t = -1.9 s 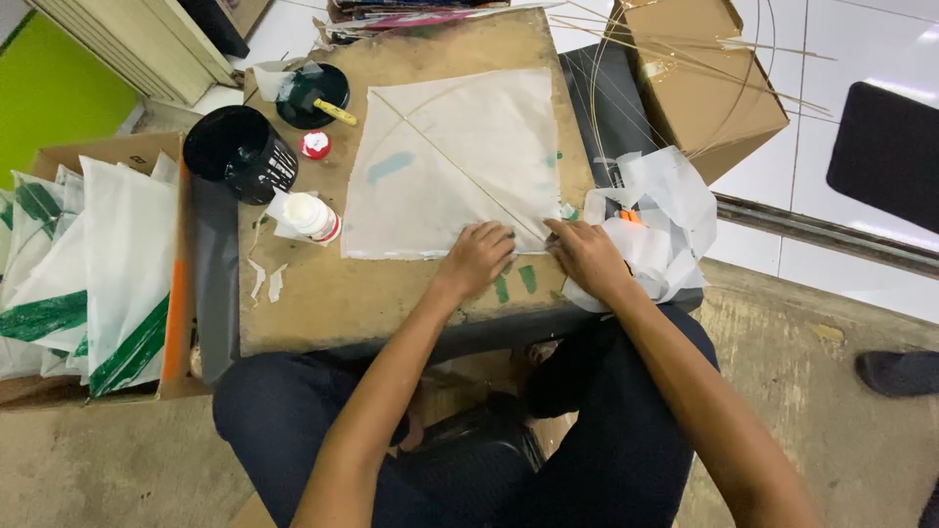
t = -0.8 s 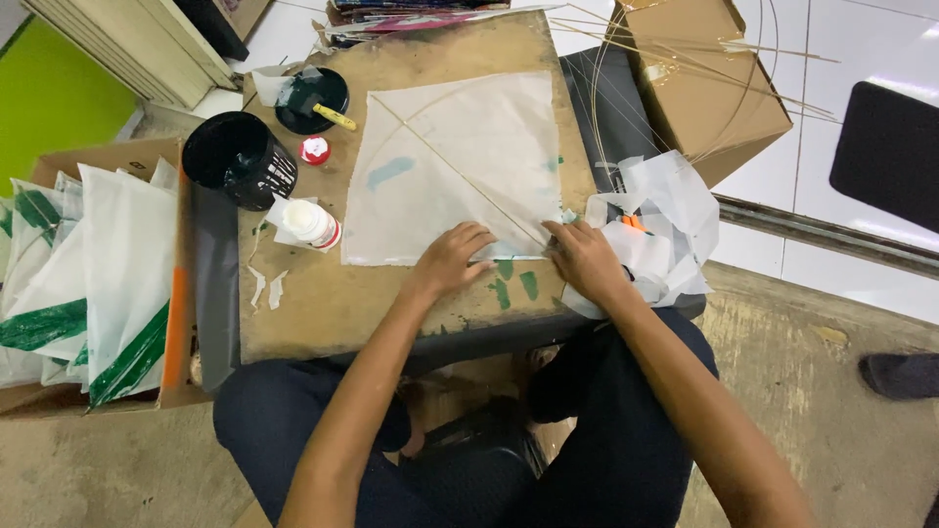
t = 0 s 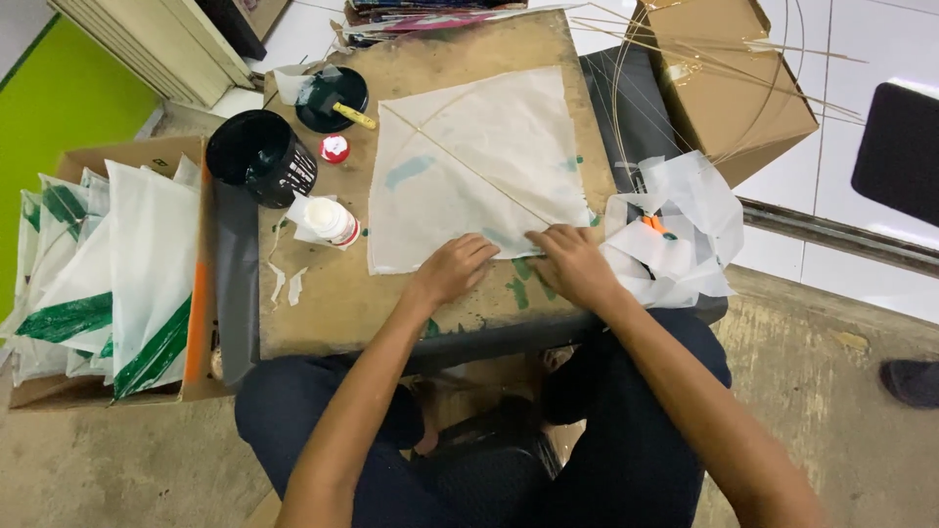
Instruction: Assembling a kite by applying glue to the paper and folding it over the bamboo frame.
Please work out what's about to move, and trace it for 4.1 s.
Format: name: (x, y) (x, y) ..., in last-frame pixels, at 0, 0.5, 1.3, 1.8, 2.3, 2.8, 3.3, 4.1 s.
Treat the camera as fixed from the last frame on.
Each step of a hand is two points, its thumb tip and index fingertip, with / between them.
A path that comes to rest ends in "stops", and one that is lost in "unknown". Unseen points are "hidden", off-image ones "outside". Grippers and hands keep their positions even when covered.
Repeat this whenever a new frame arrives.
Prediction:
left hand: (487, 264)/(497, 255) (483, 269)/(480, 260) (478, 261)/(481, 253) (470, 261)/(467, 253) (461, 254)/(465, 245) (446, 252)/(451, 237) (433, 258)/(432, 238) (473, 253)/(474, 234)
right hand: (537, 263)/(526, 234) (520, 258)/(507, 234) (524, 256)/(515, 226) (527, 251)/(517, 223) (526, 250)/(519, 224) (533, 248)/(527, 220) (506, 254)/(503, 222) (508, 250)/(502, 220)

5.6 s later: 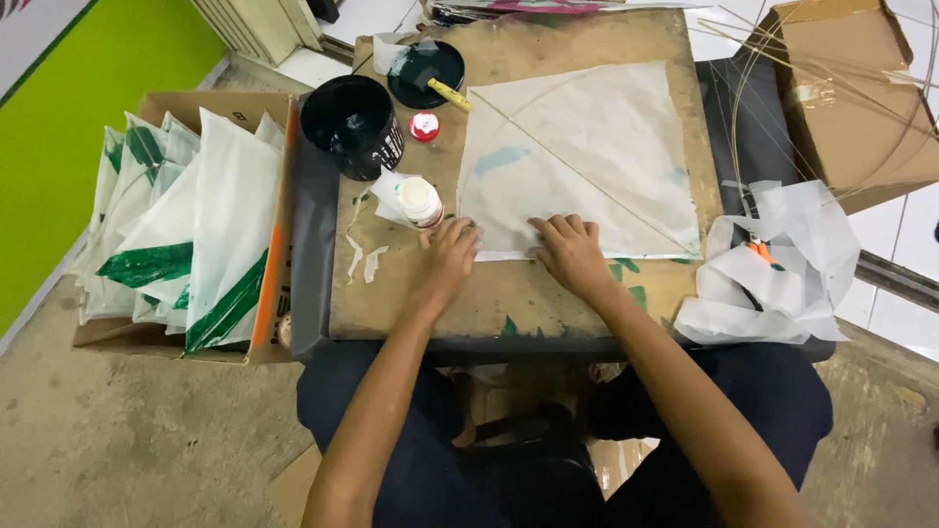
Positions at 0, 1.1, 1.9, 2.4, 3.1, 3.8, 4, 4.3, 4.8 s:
white paper kite with bamboo frame: (572, 164) (585, 163) (585, 162) (587, 162) (591, 161) (588, 160) (574, 166) (580, 165) (605, 166)
left hand: (477, 245)/(482, 232) (486, 248)/(493, 224) (508, 262)/(499, 222) (524, 264)/(505, 213) (536, 247)/(521, 201) (546, 253)/(539, 200) (518, 230)/(519, 186) (615, 252)/(591, 208) (626, 269)/(614, 215)
right hand: (538, 255)/(533, 222) (572, 256)/(573, 217) (542, 259)/(564, 206) (545, 263)/(570, 200) (596, 248)/(621, 198) (629, 238)/(638, 201) (657, 234)/(668, 201) (662, 239)/(677, 202) (712, 221)/(725, 194)

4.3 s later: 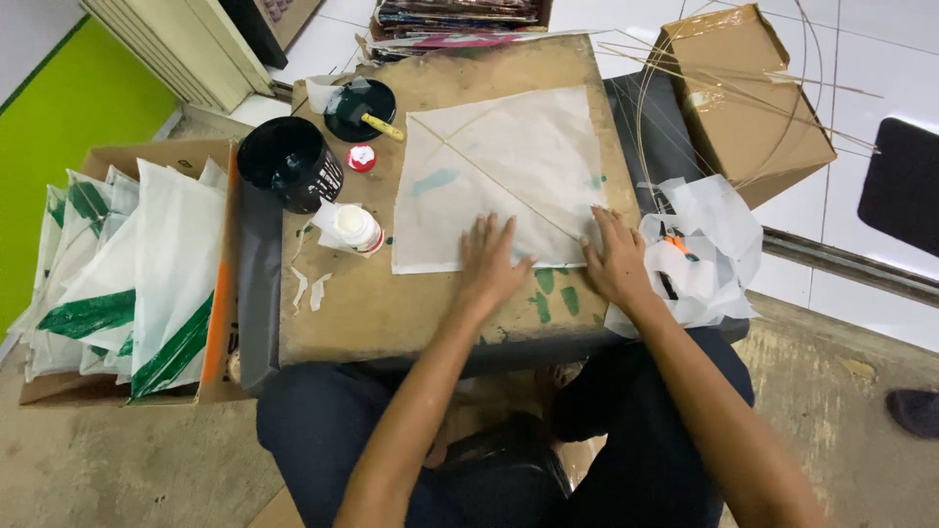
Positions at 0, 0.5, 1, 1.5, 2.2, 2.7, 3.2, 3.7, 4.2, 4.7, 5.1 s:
white paper kite with bamboo frame: (499, 182) (521, 182) (503, 164) (501, 164) stops
left hand: (537, 259)/(513, 221) (553, 273)/(538, 225) (536, 240)/(522, 201) (490, 260)/(495, 222) (542, 261)/(538, 251) (548, 264)/(552, 256) (529, 257)/(538, 238) (524, 266)/(521, 241) (495, 268)/(492, 242) (450, 257)/(452, 234) (391, 259)/(390, 239)
right hand: (583, 242)/(592, 207) (617, 221)/(627, 196) (609, 221)/(620, 197) (604, 227)/(608, 203) (611, 224)/(616, 199) (617, 221)/(631, 194) (604, 224)/(622, 195) (555, 255)/(565, 215) (555, 258)/(563, 219) (546, 251)/(553, 213) (497, 237)/(495, 202)

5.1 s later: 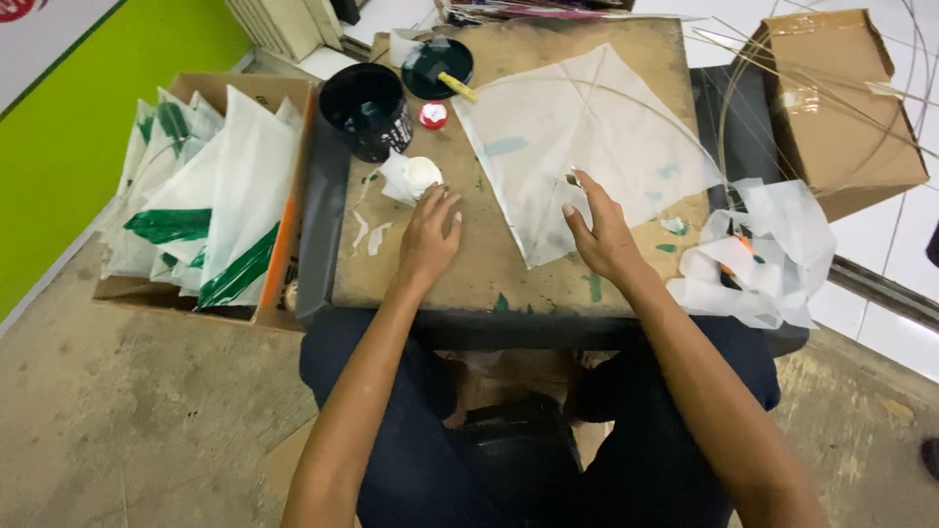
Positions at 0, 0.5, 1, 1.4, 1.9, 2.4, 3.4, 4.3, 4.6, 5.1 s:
small white glue jar: (424, 179) (422, 183) (425, 186) (427, 185) (464, 206) (481, 220) (485, 218) (440, 197) stops
left hand: (457, 214)/(458, 195) (428, 223)/(426, 204) (429, 218)/(397, 178) (446, 193)/(412, 164) (474, 225)/(454, 182) (476, 242)/(478, 195) (484, 242)/(481, 198) (454, 185)/(456, 155) (495, 251)/(525, 226) (499, 249)/(521, 234)
right hand: (569, 206)/(572, 172) (498, 204)/(495, 167) (475, 202)/(447, 177) (483, 199)/(456, 174) (487, 221)/(472, 202) (497, 243)/(483, 230) (495, 247)/(482, 232) (559, 256)/(538, 223) (567, 276)/(530, 256) (565, 287)/(531, 269)

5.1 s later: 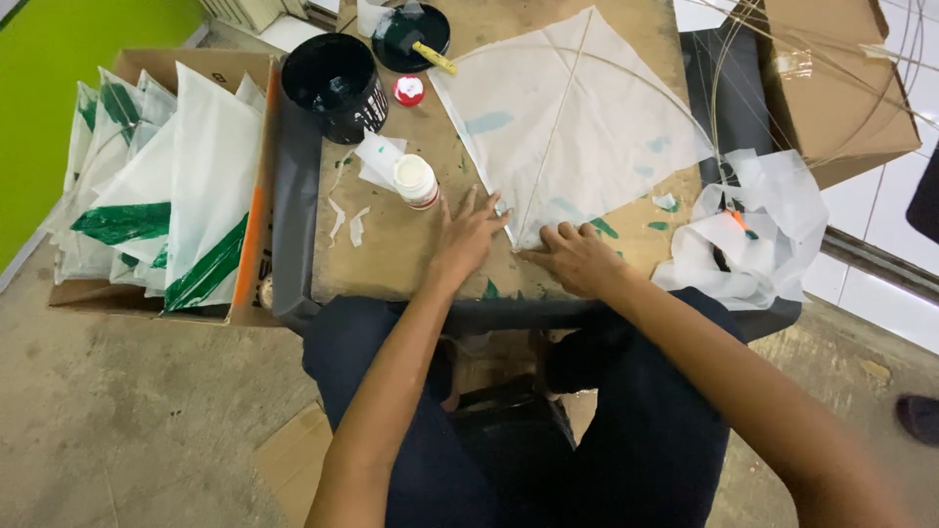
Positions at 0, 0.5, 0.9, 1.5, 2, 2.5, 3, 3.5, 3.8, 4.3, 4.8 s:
left hand: (487, 234)/(510, 217) (511, 242)/(513, 202) (515, 255)/(514, 203) (512, 243)/(520, 231) (522, 236)/(524, 228) (523, 237)/(525, 228) (520, 238)/(522, 227) (521, 237)/(522, 230) (512, 240)/(516, 224) (514, 233)/(513, 221) (525, 241)/(521, 211)
right hand: (557, 270)/(522, 253) (545, 242)/(517, 201) (538, 245)/(518, 202) (547, 242)/(545, 173) (540, 234)/(533, 181) (539, 241)/(535, 178) (540, 228)/(531, 180) (557, 212)/(555, 169) (551, 236)/(529, 205) (531, 236)/(524, 194) (540, 219)/(532, 184)

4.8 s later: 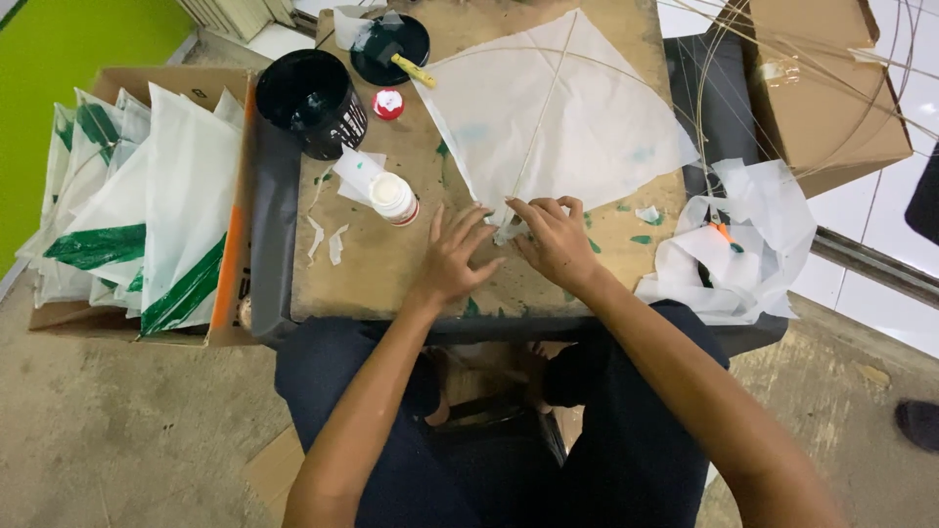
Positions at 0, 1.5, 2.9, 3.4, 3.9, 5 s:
white paper kite with bamboo frame: (546, 123) (539, 133) (537, 131) (536, 134) (537, 134) (524, 130)
small white glue jar: (393, 199) (393, 199) (393, 199) (393, 199) (393, 199) (412, 203)
left hand: (503, 258)/(499, 228) (476, 262)/(470, 257) (474, 259)/(462, 230) (465, 245)/(453, 217) (461, 223)/(465, 206) (415, 227)/(401, 179)
right hand: (520, 234)/(508, 200) (519, 244)/(493, 220) (519, 246)/(496, 222) (521, 247)/(497, 222) (521, 239)/(505, 207) (448, 221)/(415, 196)

